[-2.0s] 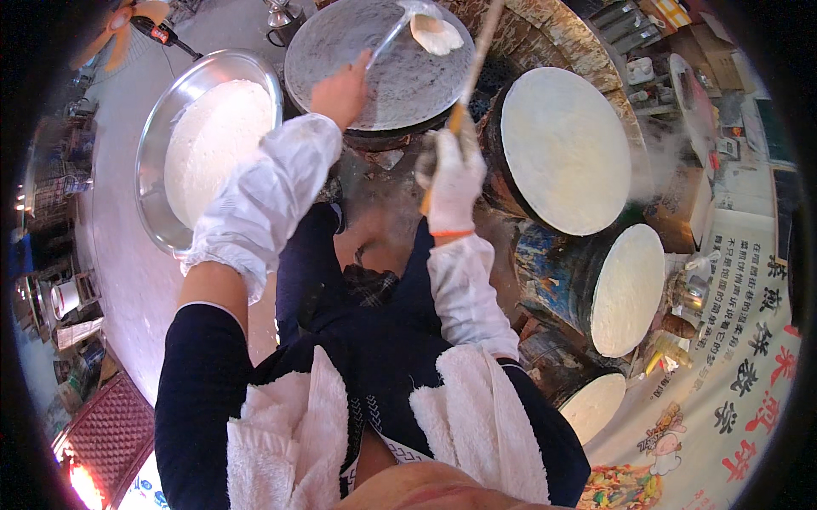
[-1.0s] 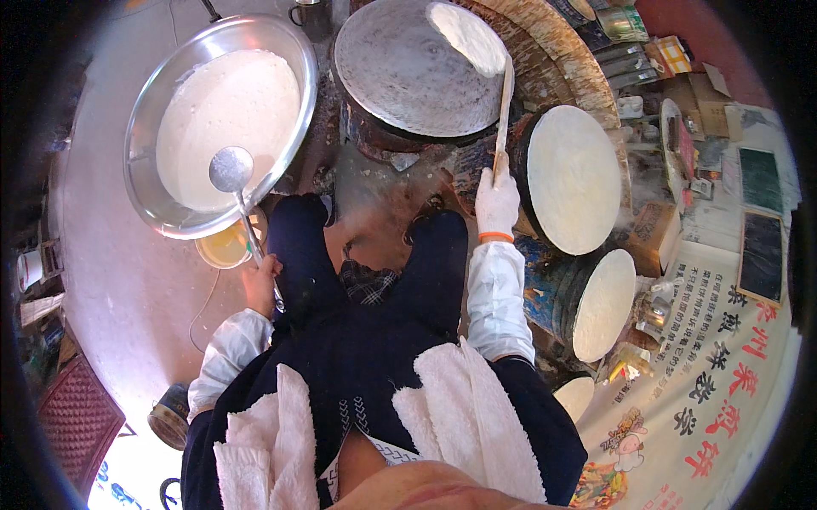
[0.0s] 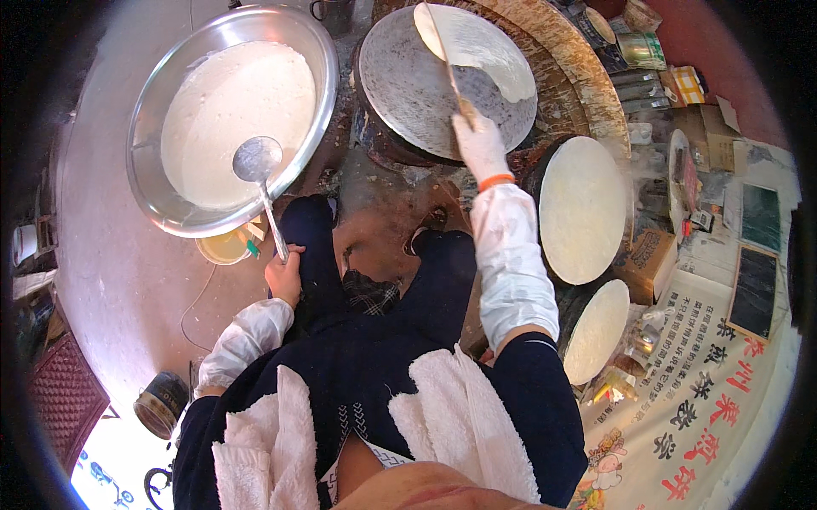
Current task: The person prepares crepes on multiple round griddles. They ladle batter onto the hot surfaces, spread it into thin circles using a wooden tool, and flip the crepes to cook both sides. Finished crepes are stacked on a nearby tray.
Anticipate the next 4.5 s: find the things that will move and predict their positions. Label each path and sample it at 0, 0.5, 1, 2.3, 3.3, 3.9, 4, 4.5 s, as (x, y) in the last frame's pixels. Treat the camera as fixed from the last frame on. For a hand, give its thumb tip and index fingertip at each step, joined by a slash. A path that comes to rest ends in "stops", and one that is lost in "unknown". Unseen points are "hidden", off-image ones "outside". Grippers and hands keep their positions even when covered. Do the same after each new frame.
metal ladle: (264, 189) (259, 193) (252, 197) (253, 196) (255, 192) (281, 184) stops
wooden batter spreader: (449, 70) (440, 77) (432, 64) (366, 102) (456, 158) (505, 175) (454, 172) (515, 133)
left hand: (294, 252)/(301, 251) (292, 255)/(297, 253) (287, 259)/(291, 257) (285, 256)/(292, 253) (289, 252)/(294, 249) (306, 246)/(309, 244) stops
right hand: (462, 116)/(465, 104) (469, 131)/(468, 114) (469, 104)/(464, 89) (350, 152)/(350, 142) (446, 211)/(442, 203) (497, 229)/(493, 214) (477, 238)/(472, 220) (505, 180)/(518, 162)

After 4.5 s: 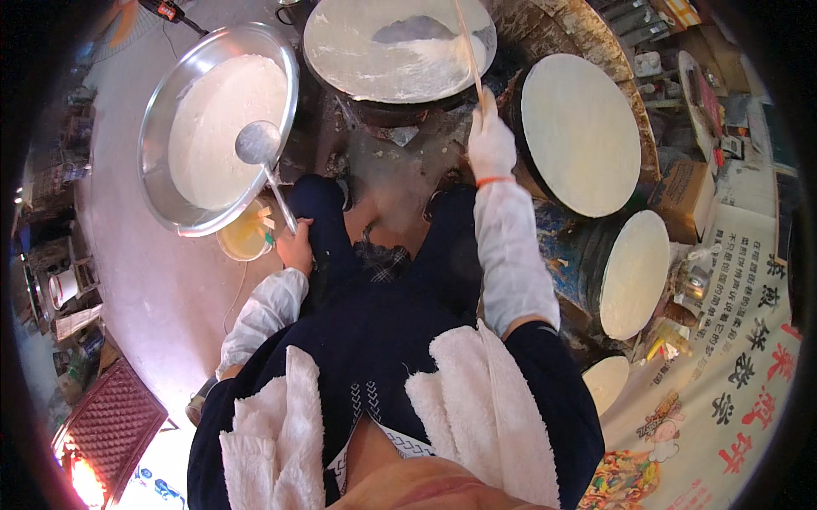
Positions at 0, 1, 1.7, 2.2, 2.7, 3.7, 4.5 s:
metal ladle: (268, 171) (266, 173) (253, 120) (308, 51) (326, 76) (214, 107) (443, 160)
wooden batter spreader: (474, 64) (450, 79) (428, 80) (417, 70) (377, 67) (472, 91) (567, 244)
left hand: (303, 221)/(307, 220) (299, 222)/(305, 221) (253, 174)/(274, 175) (310, 74)/(321, 80) (321, 94)/(340, 97) (203, 148)/(225, 130) (386, 179)/(418, 181)
right hand: (478, 112)/(488, 92) (440, 118)/(454, 99) (432, 121)/(439, 99) (445, 114)/(446, 95) (381, 116)/(382, 104) (457, 127)/(470, 108) (512, 287)/(524, 275)

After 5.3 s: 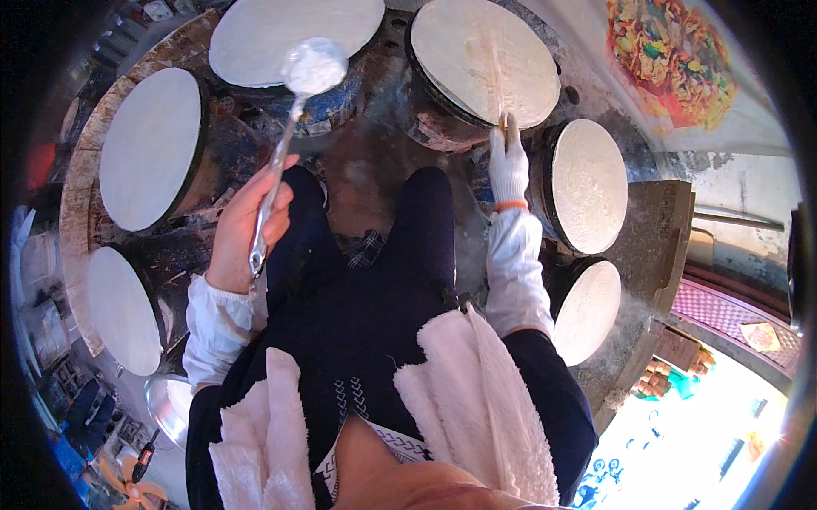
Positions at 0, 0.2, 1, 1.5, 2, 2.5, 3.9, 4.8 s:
metal ladle: (291, 125) (329, 115) (338, 122) (336, 126) (336, 126) (439, 63) (330, 156) (269, 411)
wooden batter spreader: (499, 89) (478, 99) (464, 78) (483, 116) (475, 110) (507, 114) (532, 90) (249, 348)
left hand: (269, 174)/(293, 159) (310, 152)/(335, 145) (331, 155)/(351, 150) (327, 160)/(349, 155) (327, 164)/(350, 158) (446, 77)/(455, 86) (316, 202)/(339, 192) (282, 420)/(288, 418)
right hand: (496, 129)/(511, 116) (493, 152)/(503, 138) (488, 145)/(488, 110) (501, 189)/(509, 166) (495, 182)/(502, 166) (517, 172)/(528, 159) (520, 145)/(532, 131) (248, 395)/(248, 398)

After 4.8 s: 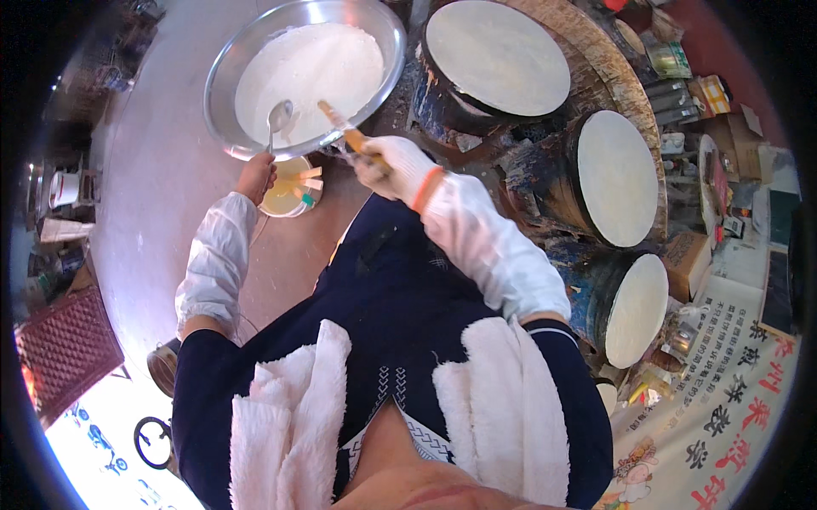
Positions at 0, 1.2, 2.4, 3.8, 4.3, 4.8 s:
metal ladle: (272, 131) (251, 158) (251, 158) (251, 158) hidden hidden
wooden batter spreader: (347, 130) (258, 170) (258, 170) (258, 170) hidden hidden
curved batter-stained cardboard shield: (606, 70) (648, 140) (609, 93) hidden (650, 287) (698, 232)
left hand: (272, 155)/(274, 165) outside outside unknown
right hand: (362, 149)/(350, 141) (668, 200)/(664, 200) (634, 163)/(641, 171) unknown

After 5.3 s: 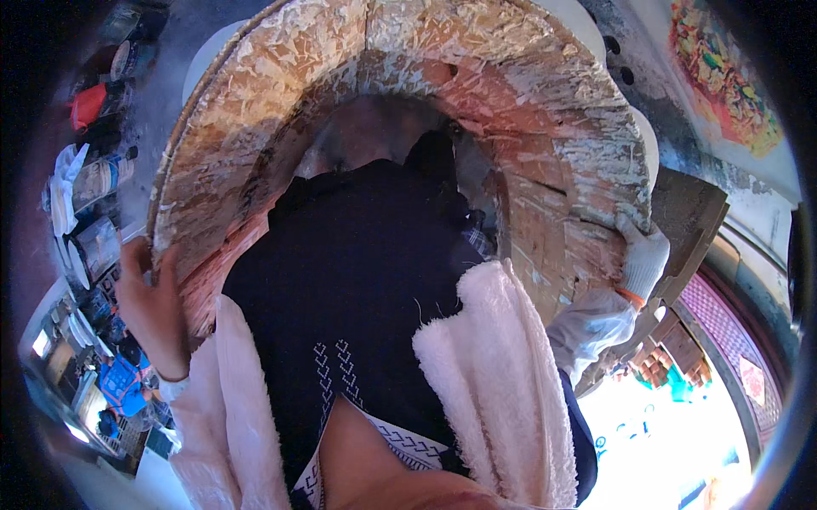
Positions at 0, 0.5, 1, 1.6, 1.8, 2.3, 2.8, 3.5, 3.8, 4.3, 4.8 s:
curved batter-stained cardboard shield: (408, 51) (411, 32) (447, 58) (404, 69) (398, 60) (412, 59) (466, 126) (394, 149) stops
left hand: (166, 251)/(145, 241) (212, 242)/(194, 229) (204, 220)/(197, 204) (204, 197)/(196, 186) (208, 193)/(197, 184) (183, 164)/(171, 160) (260, 269)/(242, 256) (346, 282)/(331, 272) (359, 271)/(350, 268) (343, 286)/(333, 282) (363, 244)/(356, 235)
right hand: (620, 220)/(624, 213) (614, 220)/(620, 215) (573, 216)/(580, 212) (576, 205)/(584, 210) (583, 206)/(588, 211) (586, 217)/(615, 209) (571, 269)/(576, 262) (467, 248)/(473, 228) (407, 267)/(409, 258) (396, 258)/(396, 255) (419, 230)/(426, 221)

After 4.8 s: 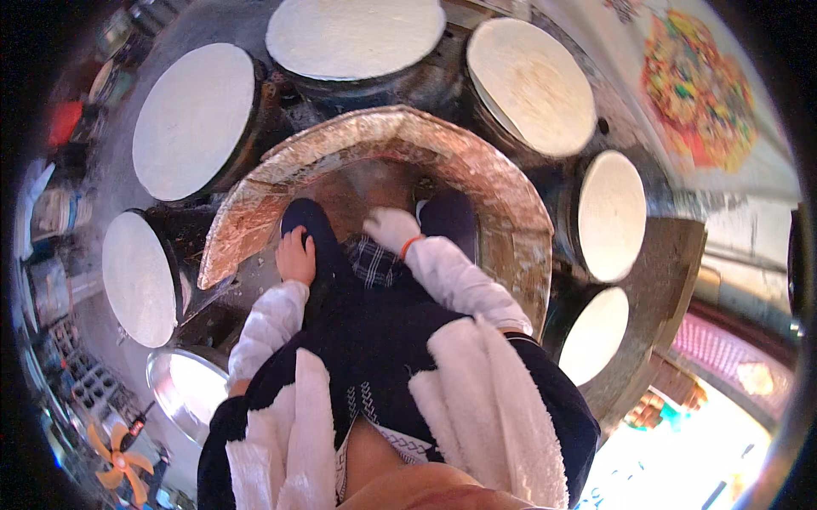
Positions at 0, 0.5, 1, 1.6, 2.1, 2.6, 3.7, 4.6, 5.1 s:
thin round crepe: (531, 85) (540, 98) (653, 150) (536, 427) (512, 413) hidden hidden hidden hidden
left hand: (311, 237)/(305, 229) (342, 223)/(340, 210) (360, 211)/(358, 201) (373, 195)/(370, 184) (350, 196)/(347, 187) (295, 268)/(288, 266) (297, 409)/(301, 413) (293, 402)/(295, 402) (296, 394)/(301, 396)
right hand: (366, 224)/(375, 221) (508, 130)/(518, 117) (663, 199)/(660, 197) (504, 456)/(505, 448) (480, 428)/(480, 426) (493, 257)/(496, 244) (261, 378)/(267, 377) (255, 383)/(252, 383) (259, 391)/(265, 388)

